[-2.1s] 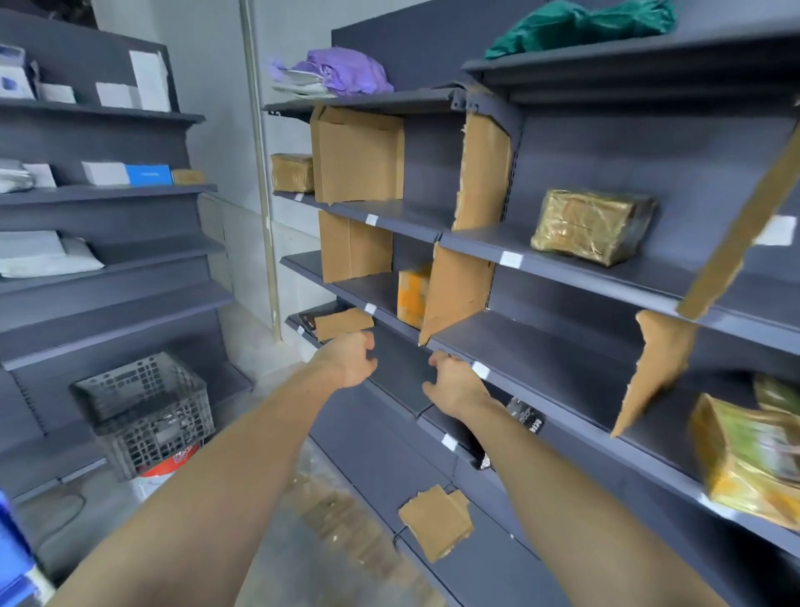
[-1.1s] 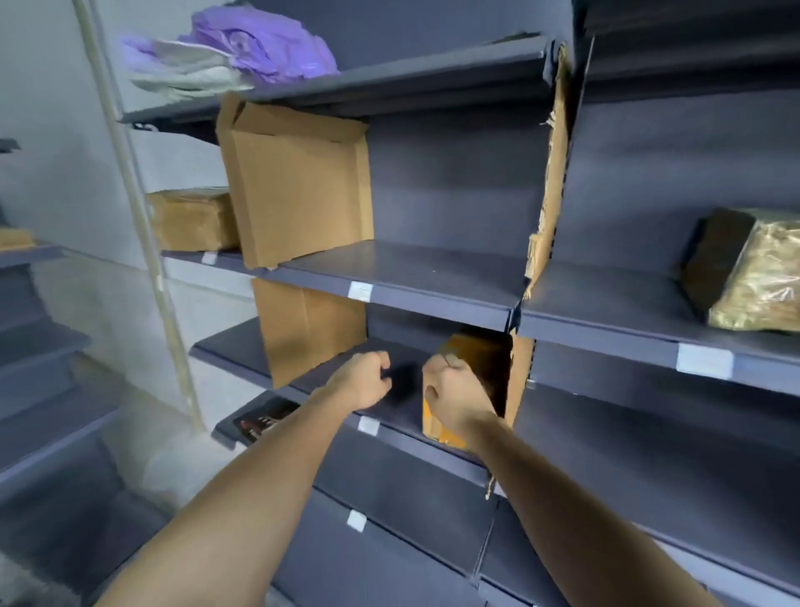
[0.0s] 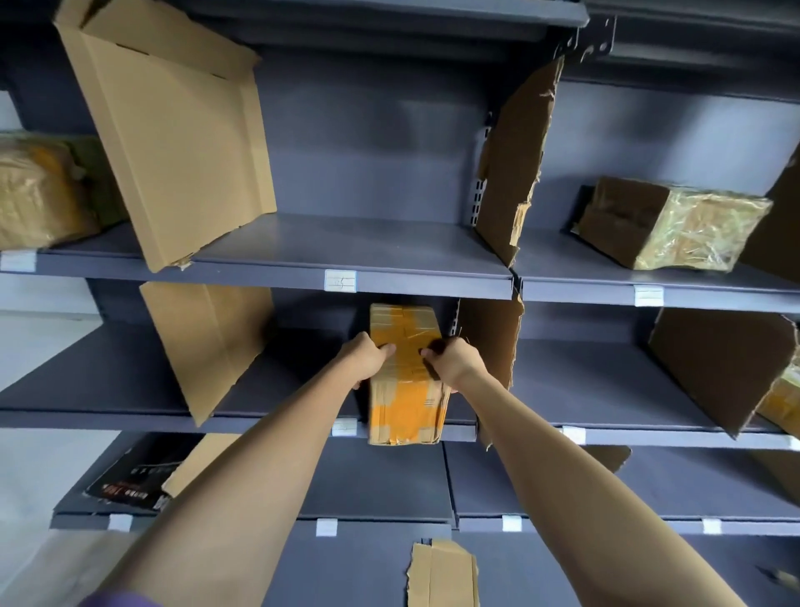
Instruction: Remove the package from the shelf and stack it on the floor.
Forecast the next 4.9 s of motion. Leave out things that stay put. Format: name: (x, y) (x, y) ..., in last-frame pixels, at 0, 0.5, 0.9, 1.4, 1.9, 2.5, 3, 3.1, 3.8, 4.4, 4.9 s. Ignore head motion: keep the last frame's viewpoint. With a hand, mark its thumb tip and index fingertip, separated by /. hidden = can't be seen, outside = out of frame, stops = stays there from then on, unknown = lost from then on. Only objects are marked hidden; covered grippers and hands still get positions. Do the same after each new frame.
cardboard box with orange tape cross: (406, 374) (406, 377) (410, 405) (477, 547) outside outside outside outside outside outside outside
left hand: (392, 343)/(370, 346) (393, 372)/(374, 363) (392, 436)/(376, 402) (475, 533)/(446, 520) outside outside outside outside outside outside outside
right hand: (423, 347)/(429, 362) (420, 380)/(434, 362) (427, 439)/(442, 384) (501, 554)/(538, 529) outside outside outside outside outside outside outside

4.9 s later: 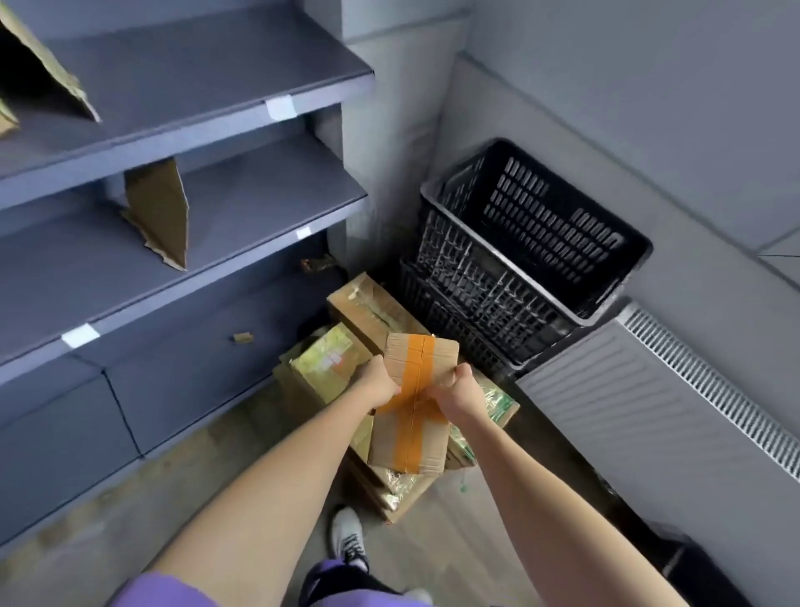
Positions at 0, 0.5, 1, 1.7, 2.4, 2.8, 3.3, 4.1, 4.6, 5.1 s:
cardboard box with orange tape cross: (414, 403) (420, 410) (430, 383) (434, 386) (443, 382) (442, 377) (447, 369) (433, 394) (433, 394) hidden
left hand: (401, 389)/(388, 370) (406, 402)/(386, 394) (421, 383)/(417, 386) (416, 391)/(406, 386) (428, 391)/(412, 387) (425, 389)/(407, 382) (427, 369)/(411, 370) (291, 353)/(279, 361) outside outside
right hand: (429, 390)/(448, 377) (429, 388)/(431, 377) (450, 366)/(451, 370) (458, 373)/(456, 370) (461, 356)/(461, 350) (457, 361)/(458, 347) (457, 354)/(455, 340) (336, 314)/(341, 285) (16, 382)/(38, 310) outside

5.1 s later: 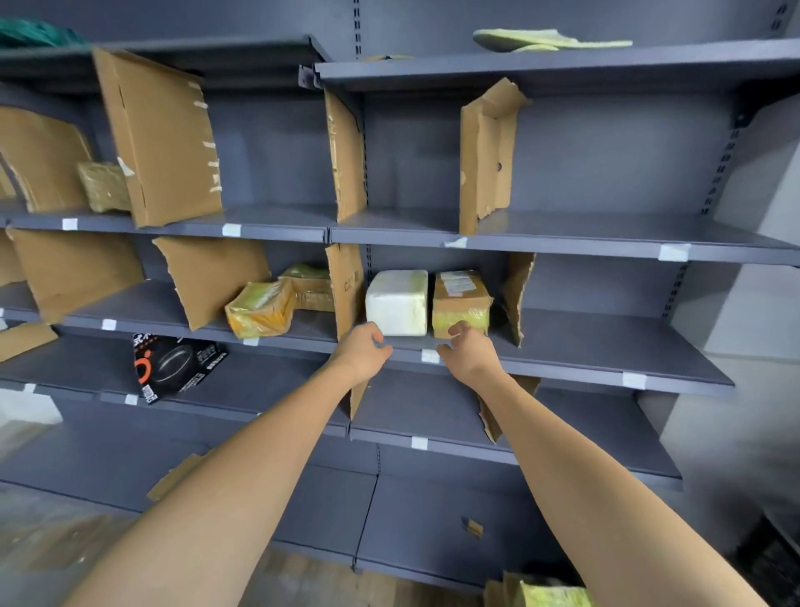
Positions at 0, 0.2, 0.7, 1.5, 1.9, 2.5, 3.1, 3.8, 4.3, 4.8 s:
brown box with white label and yellowish tape: (310, 287) (310, 287) (310, 287) (310, 287) (310, 287) (310, 282) (288, 266) (283, 263) (270, 264) (264, 279)
small crumpled yellow-taped package: (260, 308) (260, 308) (260, 308) (280, 321) (289, 330) (295, 340) (295, 340) (295, 340) (295, 340) hidden
left hand: (388, 344)/(381, 342) (370, 324)/(364, 322) (285, 313)/(279, 312) (256, 293)/(250, 300) (260, 290)/(258, 274) (286, 277)/(281, 270) (263, 265)/(259, 258) (262, 270)/(254, 256) (246, 267)/(242, 258) (238, 277)/(231, 280)
right hand: (440, 346)/(451, 332) (408, 324)/(417, 316) (319, 315)/(324, 314) (270, 293)/(285, 296) (292, 284)/(299, 294) (321, 278)/(341, 275) (300, 265)/(320, 264) (293, 271)/(309, 267) (283, 262)/(295, 265) (280, 276)/(294, 282)

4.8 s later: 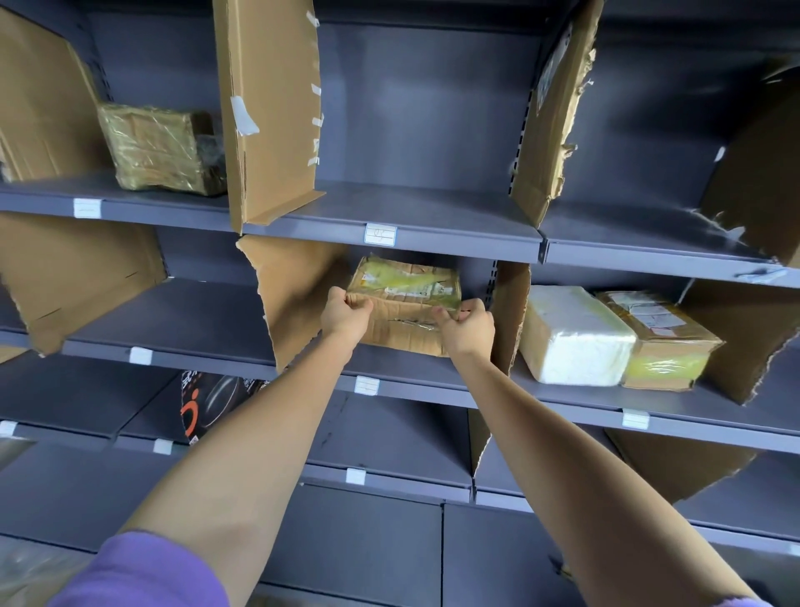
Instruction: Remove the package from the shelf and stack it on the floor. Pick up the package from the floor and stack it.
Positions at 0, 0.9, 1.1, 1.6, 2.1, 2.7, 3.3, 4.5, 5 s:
brown box with white label and yellowish tape: (402, 305) (504, 488) (578, 538) outside outside outside outside outside outside
left hand: (365, 302)/(353, 305) (437, 480)/(427, 494) (511, 544)/(489, 511) outside outside outside outside outside unknown
right hand: (438, 305)/(456, 313) (562, 501)/(563, 504) (647, 567)/(656, 572) outside outside outside outside outside unknown

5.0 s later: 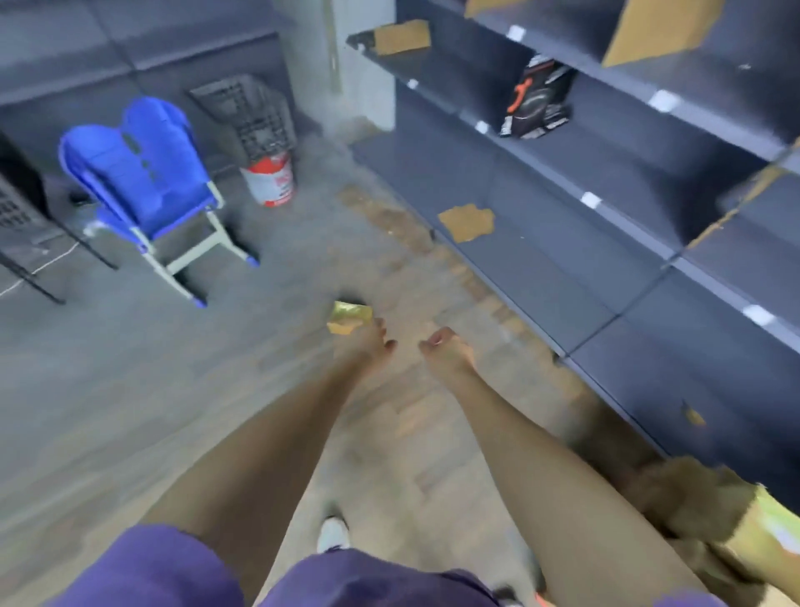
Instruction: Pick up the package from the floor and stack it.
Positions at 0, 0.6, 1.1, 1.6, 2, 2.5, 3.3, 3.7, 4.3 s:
small crumpled yellow-taped package: (350, 318) (350, 318) (350, 318) (350, 318) (351, 317) (368, 306) (626, 250) (722, 329) outside
left hand: (389, 342)/(379, 335) (303, 283)/(300, 282) (328, 246)/(323, 246) (342, 280)/(340, 278) (338, 311)/(332, 308) (364, 292)/(358, 286) (629, 230)/(632, 222) (769, 302)/(753, 306) outside
right hand: (424, 341)/(430, 344) (339, 282)/(349, 284) (368, 253)/(374, 257) (368, 288)/(372, 292) (359, 315)/(368, 319) (380, 303)/(383, 313) (652, 246)/(630, 274) (797, 310)/(730, 380) outside

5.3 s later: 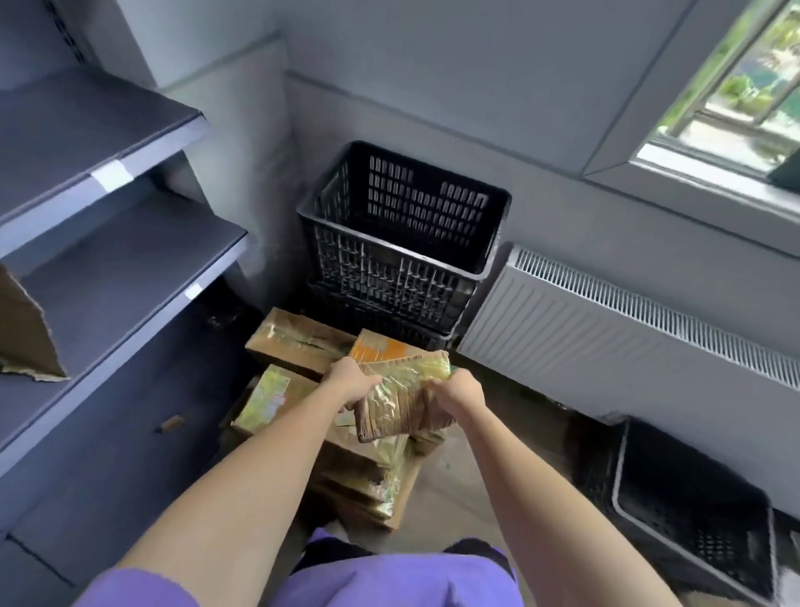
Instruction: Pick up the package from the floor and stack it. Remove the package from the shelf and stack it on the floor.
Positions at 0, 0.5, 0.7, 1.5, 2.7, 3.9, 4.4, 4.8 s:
small crumpled yellow-taped package: (402, 395) (459, 369) (474, 378) (449, 389) (530, 480) hidden hidden hidden
left hand: (381, 378)/(354, 378) (434, 366)/(401, 377) (454, 379)/(428, 397) (430, 397)/(425, 417) (331, 600)/outside unknown
right hand: (431, 380)/(442, 389) (466, 346)/(470, 351) (479, 358)/(482, 362) (444, 370)/(448, 362) (341, 560)/(332, 532) unknown

